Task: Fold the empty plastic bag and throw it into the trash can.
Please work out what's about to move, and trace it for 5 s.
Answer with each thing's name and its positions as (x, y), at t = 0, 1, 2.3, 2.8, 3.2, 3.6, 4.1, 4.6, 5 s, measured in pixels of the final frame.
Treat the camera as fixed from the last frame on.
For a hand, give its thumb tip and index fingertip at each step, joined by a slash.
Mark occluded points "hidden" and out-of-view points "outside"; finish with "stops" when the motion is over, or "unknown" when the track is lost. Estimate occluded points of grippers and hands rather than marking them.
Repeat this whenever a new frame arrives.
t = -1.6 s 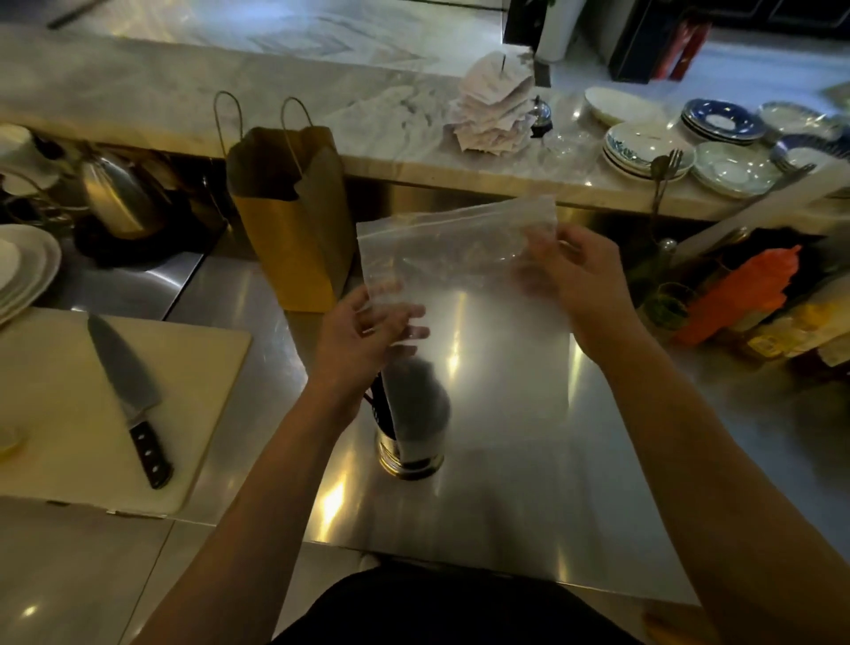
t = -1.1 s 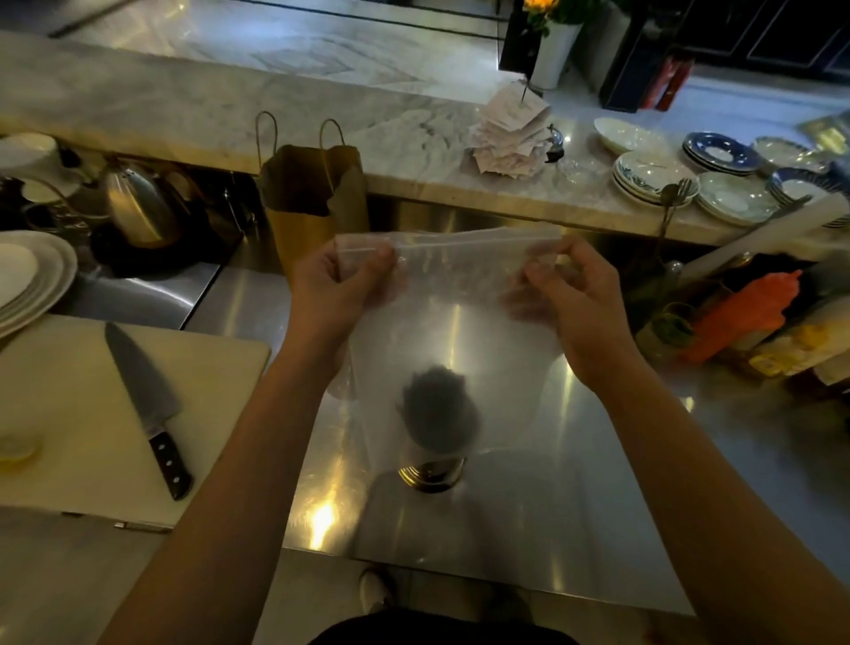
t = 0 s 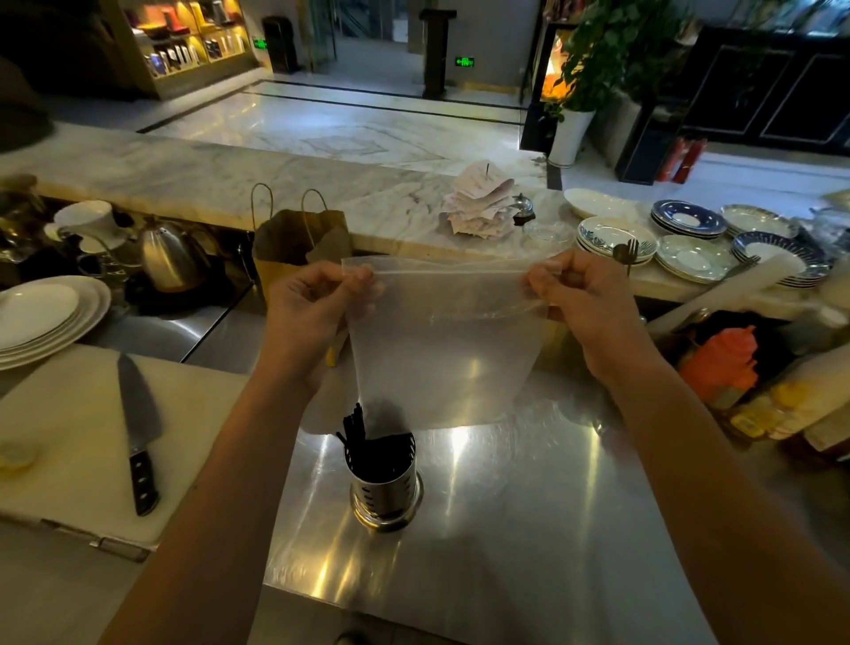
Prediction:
clear plastic zip bag: (445, 346) (421, 357) (404, 401) (410, 388) (403, 365) (457, 357) (452, 327) (466, 388) (458, 367)
left hand: (365, 276)/(365, 283) (415, 280)/(414, 276) (352, 248)/(355, 247) (347, 247)/(353, 249) (296, 239)/(312, 249) (384, 360)/(397, 349) (366, 333)/(384, 314) (357, 294)/(364, 287) (433, 349)/(437, 344)
right hand: (530, 273)/(530, 276) (435, 285)/(431, 276) (486, 291)/(490, 305) (523, 278)/(527, 305) (497, 331)/(484, 330) (529, 289)/(521, 283) (524, 320)/(514, 299) (543, 317)/(542, 319) (515, 241)/(493, 231)

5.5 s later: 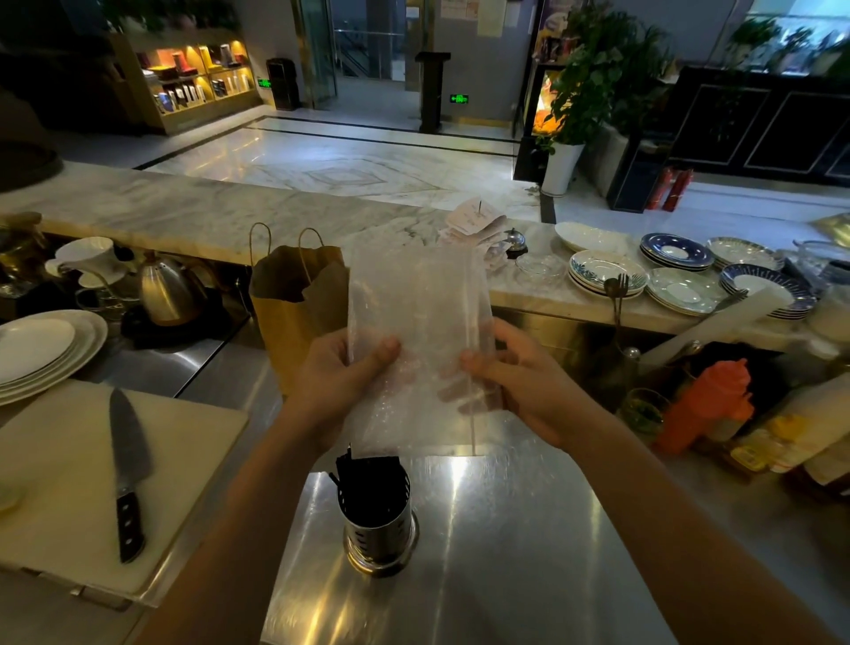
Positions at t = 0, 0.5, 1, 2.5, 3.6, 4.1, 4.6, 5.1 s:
clear plastic zip bag: (420, 352) (429, 354) (444, 397) (428, 353) (221, 367) outside hidden hidden
left hand: (392, 338)/(400, 334) (396, 359)/(406, 333) (398, 359)/(419, 346) (416, 344)/(394, 310) (183, 384)/(157, 336) outside unknown
right hand: (465, 354)/(455, 327) (478, 346)/(464, 318) (492, 365)/(489, 356) (452, 349)/(456, 326) (249, 335)/(260, 316) (9, 595)/outside unknown

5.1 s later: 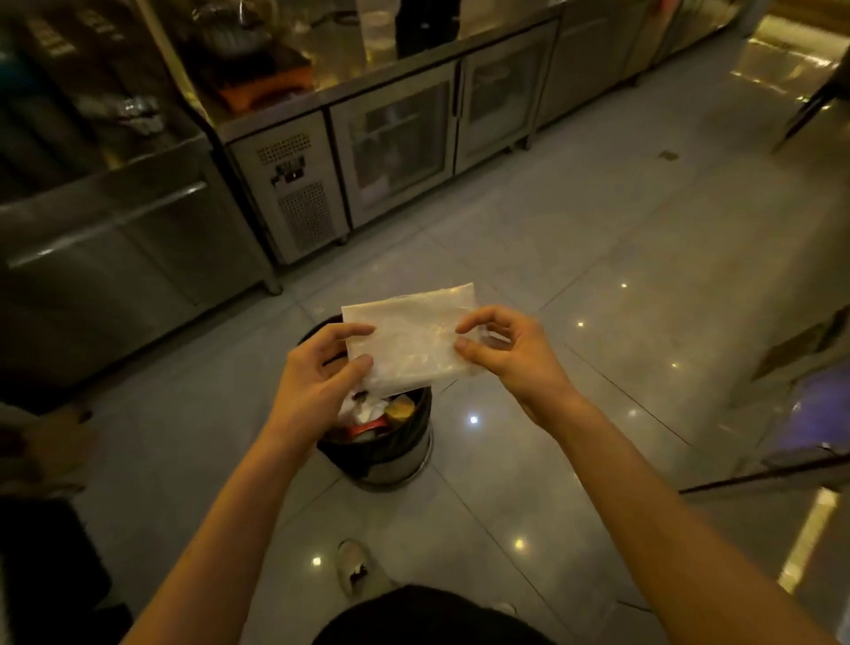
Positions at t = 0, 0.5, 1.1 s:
clear plastic zip bag: (412, 339) (320, 385) (350, 399)
left hand: (367, 362)/(374, 334) (284, 409)/(291, 385) (329, 412)/(326, 403)
right hand: (454, 345)/(457, 335) (353, 394)/(349, 371) (376, 394)/(373, 388)

